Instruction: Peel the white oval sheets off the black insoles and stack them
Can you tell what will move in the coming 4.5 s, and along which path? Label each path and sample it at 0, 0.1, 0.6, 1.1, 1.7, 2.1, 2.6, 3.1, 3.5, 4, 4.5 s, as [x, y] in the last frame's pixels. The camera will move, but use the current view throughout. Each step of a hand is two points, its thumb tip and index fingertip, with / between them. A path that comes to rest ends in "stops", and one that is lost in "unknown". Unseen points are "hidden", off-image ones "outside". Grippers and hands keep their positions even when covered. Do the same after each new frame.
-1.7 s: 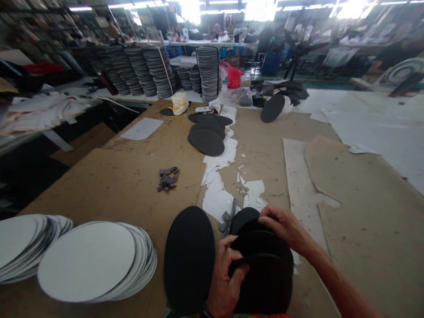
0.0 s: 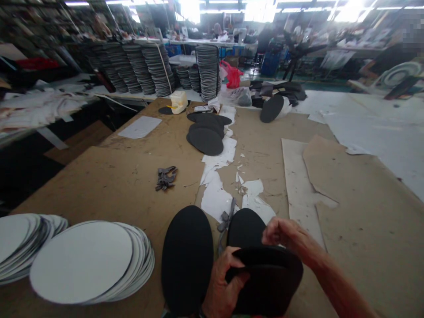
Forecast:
bunch of black oval insoles: [265, 283] [264, 280] [260, 274] [264, 280] [259, 277] [260, 274] [259, 275] [259, 277] [258, 276] [256, 276] [254, 272]
left hand: [245, 273]/[243, 274] [246, 276]/[244, 277] [245, 274]/[243, 276] [247, 276]/[245, 276] [245, 277]/[243, 278] [245, 273]/[244, 274] [247, 280]/[246, 281] [246, 277]/[245, 279] [246, 277]/[244, 279] [245, 276]/[243, 278] [237, 262]/[233, 259]
right hand: [268, 222]/[262, 233] [256, 216]/[253, 216] [247, 215]/[248, 213] [261, 223]/[257, 228] [247, 217]/[246, 213] [267, 230]/[272, 241] [244, 221]/[243, 212] [245, 221]/[246, 216] [245, 220]/[245, 213] [245, 216]/[247, 214] [268, 224]/[261, 239]

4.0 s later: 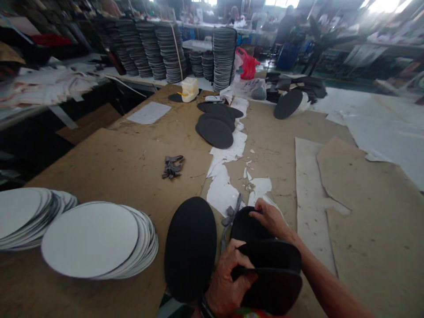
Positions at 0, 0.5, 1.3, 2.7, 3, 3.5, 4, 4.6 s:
bunch of black oval insoles: [270, 277] [262, 270] [325, 274] hidden [217, 253] [196, 246] [191, 240] [191, 240]
second bunch of black oval insoles: [248, 226] [248, 226] [248, 226] [248, 226] [248, 226] [248, 226] [248, 226] [280, 285]
left hand: [254, 274]/[251, 275] [245, 259]/[241, 254] [282, 247]/[272, 228] [188, 249]/[195, 248] [158, 260]/[162, 251] [174, 257]/[165, 242] [201, 259]/[201, 243] [244, 237]/[236, 219]
right hand: [253, 213]/[255, 211] [281, 224]/[270, 238] [358, 297]/[354, 275] unknown

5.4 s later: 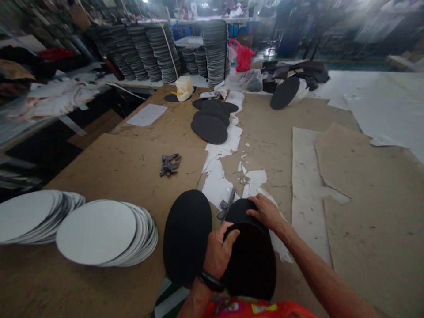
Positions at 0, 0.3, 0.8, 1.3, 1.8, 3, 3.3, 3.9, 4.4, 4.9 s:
second bunch of black oval insoles: [249, 252] [245, 248] [246, 243] [246, 241] [245, 241] [251, 244] [255, 240] [251, 237] [246, 251] [241, 259]
left hand: [238, 230]/[238, 232] [234, 212]/[234, 220] [234, 214]/[234, 219] [235, 214]/[235, 220] [234, 212]/[233, 220] [234, 222]/[231, 222] [230, 234]/[228, 236] [230, 230]/[223, 221] [228, 244]/[230, 245] [227, 248]/[229, 250]
right hand: [249, 210]/[248, 200] [249, 210]/[247, 199] [249, 210]/[247, 198] [249, 210]/[248, 198] [250, 206]/[249, 201] [254, 215]/[253, 223] [254, 219]/[250, 227] [258, 215]/[253, 229] [246, 212]/[248, 201] [245, 211]/[240, 197]

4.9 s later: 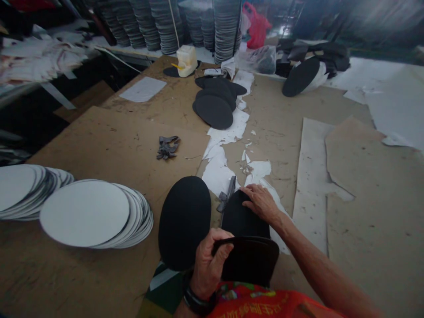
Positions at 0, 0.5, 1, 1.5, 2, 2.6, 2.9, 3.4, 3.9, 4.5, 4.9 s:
second bunch of black oval insoles: [248, 261] [246, 258] [254, 255] [253, 260] [253, 259] [259, 261] [258, 262] [255, 259] [257, 251] stops
left hand: [228, 243]/[230, 246] [227, 242]/[230, 243] [233, 246]/[236, 247] [232, 252]/[233, 252] [231, 250]/[232, 250] [240, 249]/[241, 245] [241, 253]/[243, 252] [240, 250]/[243, 248] [237, 248]/[241, 244] [245, 253]/[248, 251] [245, 250]/[247, 247]
right hand: [246, 203]/[241, 189] [245, 199]/[243, 192] [259, 227]/[265, 236] [244, 200]/[240, 189] [247, 197]/[248, 197] [258, 216]/[257, 223] [246, 202]/[244, 189] [246, 200]/[247, 192] [266, 221]/[271, 227] [246, 205]/[243, 191] [246, 197]/[246, 192]

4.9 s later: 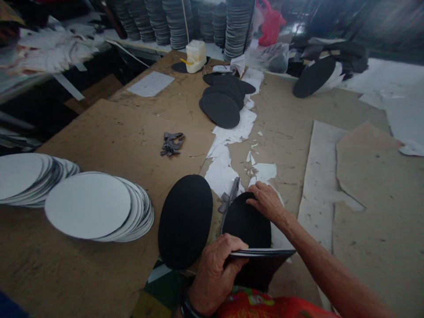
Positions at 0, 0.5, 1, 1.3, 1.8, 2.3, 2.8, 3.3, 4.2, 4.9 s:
second bunch of black oval insoles: [259, 262] [264, 259] [262, 259] [261, 255] [265, 253] [266, 279] [248, 267] [260, 262] hidden [182, 230]
left hand: [247, 257]/[249, 254] [246, 258]/[250, 257] [243, 262]/[250, 259] [243, 259]/[249, 257] [241, 265]/[249, 264] [243, 285]/[247, 282] [231, 246]/[218, 222] [223, 236]/[225, 223] [212, 255]/[217, 250] [146, 234]/[153, 222]
right hand: [249, 199]/[250, 194] [271, 219]/[264, 229] [249, 200]/[251, 191] [250, 198]/[251, 193] [274, 229]/[276, 235] [310, 280]/[280, 268] [263, 274]/[257, 254] [282, 287]/[265, 269] unknown

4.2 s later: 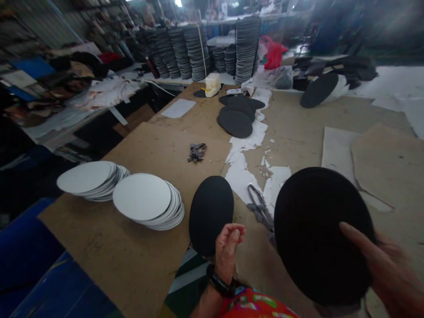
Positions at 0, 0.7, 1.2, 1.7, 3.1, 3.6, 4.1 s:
second bunch of black oval insoles: hidden [211, 214] [246, 227] [289, 201] hidden [239, 218] [208, 217]
grey knotted fabric strap: [260, 209] [260, 209] [269, 235] [281, 274] [303, 252] [295, 246] [295, 246]
left hand: [238, 229]/[242, 228] [186, 214]/[188, 209] unknown

